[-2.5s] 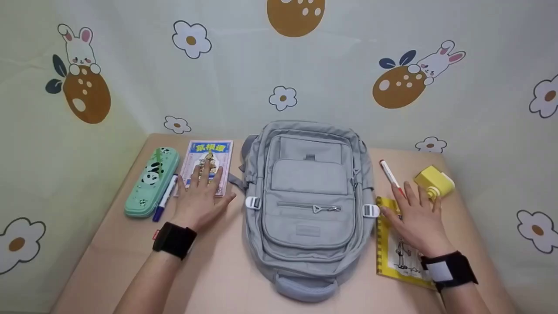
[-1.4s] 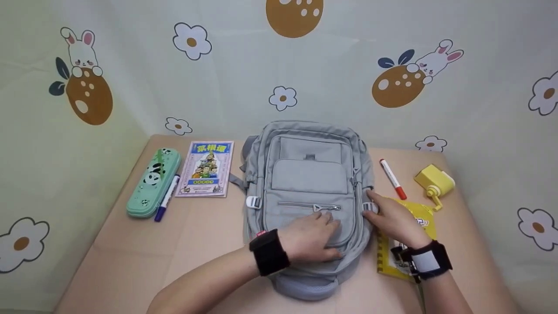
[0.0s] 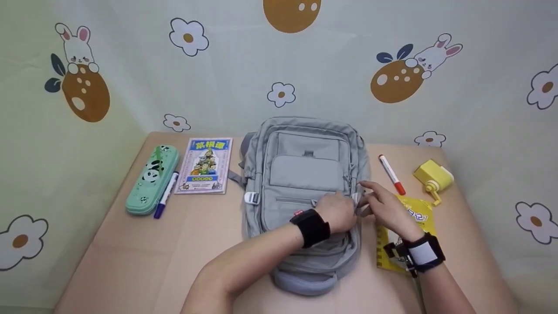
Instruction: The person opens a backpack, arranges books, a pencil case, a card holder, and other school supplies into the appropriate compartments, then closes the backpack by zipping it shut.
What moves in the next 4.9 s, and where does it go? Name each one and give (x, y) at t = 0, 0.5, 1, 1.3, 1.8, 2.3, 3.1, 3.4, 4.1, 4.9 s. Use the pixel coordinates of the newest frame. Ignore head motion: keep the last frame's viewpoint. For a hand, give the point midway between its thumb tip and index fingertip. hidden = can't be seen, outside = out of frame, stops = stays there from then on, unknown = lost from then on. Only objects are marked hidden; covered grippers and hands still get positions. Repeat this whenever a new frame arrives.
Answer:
left hand: (346, 215) (343, 213) (343, 213) (342, 213) (342, 214) (342, 215) (343, 215) (343, 215) (346, 215) (341, 246)
right hand: (361, 192) (368, 199) (362, 200) (365, 197) (365, 198) (363, 198) (361, 197) (363, 205) (364, 212) (369, 212)

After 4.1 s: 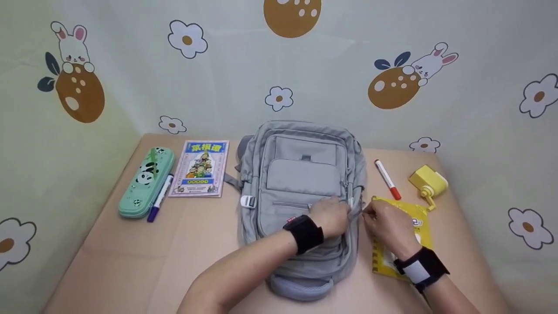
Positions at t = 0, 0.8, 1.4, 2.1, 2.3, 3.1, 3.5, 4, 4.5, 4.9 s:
left hand: (342, 220) (337, 251) (335, 250) (336, 251) (338, 253) (311, 267) (312, 264) (312, 263) (299, 270) (279, 266)
right hand: (360, 217) (366, 217) (368, 225) (365, 242) (365, 241) (367, 244) (367, 254) (360, 265) stops

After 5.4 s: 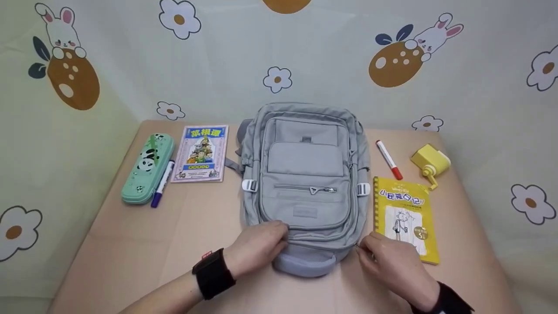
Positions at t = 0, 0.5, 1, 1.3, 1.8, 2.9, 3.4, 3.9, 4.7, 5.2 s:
left hand: (282, 245) (282, 246) (260, 244) (259, 241) (261, 235) (260, 237) (260, 236) (261, 237) (307, 266) (294, 256)
right hand: (356, 255) (346, 260) (347, 259) (348, 263) (337, 266) (316, 263) (347, 242) (340, 249) stops

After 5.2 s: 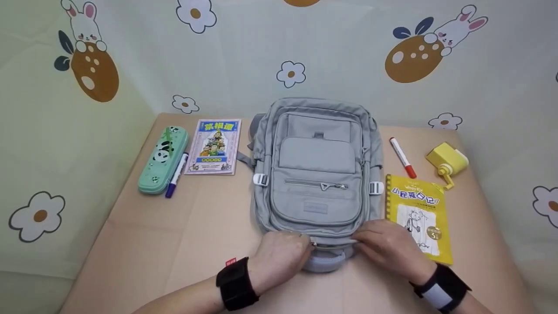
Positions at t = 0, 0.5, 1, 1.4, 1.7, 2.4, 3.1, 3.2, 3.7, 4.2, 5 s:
left hand: (303, 250) (298, 249) (278, 245) (280, 245) (281, 245) (277, 245) (252, 229) (252, 230) (252, 231) (251, 231) (245, 217)
right hand: (349, 244) (349, 244) (349, 244) (338, 245) (318, 247) (310, 253) (310, 255) (310, 254) (301, 241) (281, 241) (282, 239)

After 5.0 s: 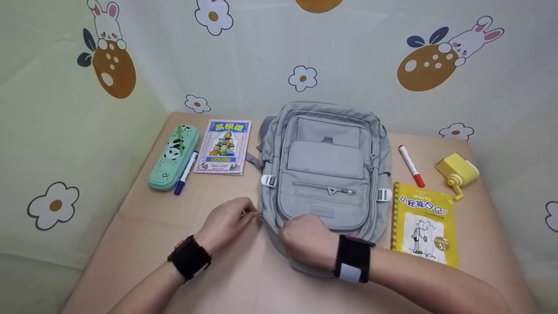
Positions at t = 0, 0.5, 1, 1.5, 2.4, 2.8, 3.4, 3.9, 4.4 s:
left hand: (252, 217) (251, 211) (251, 212) (250, 207) (257, 171) (258, 173) (255, 176) (269, 206) (273, 205)
right hand: (288, 241) (286, 238) (267, 226) (269, 220) (271, 225) (271, 227) (327, 254) (350, 250) (359, 207)

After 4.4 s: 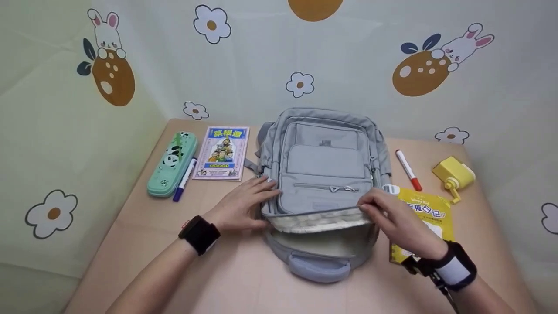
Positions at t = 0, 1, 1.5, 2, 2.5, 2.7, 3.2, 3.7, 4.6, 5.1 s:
left hand: (272, 211) (289, 162) (290, 157) (286, 162) (283, 148) (285, 151) stops
right hand: (357, 211) (389, 174) (379, 172) (374, 158) (373, 160) (377, 163) (429, 210) (426, 222) stops

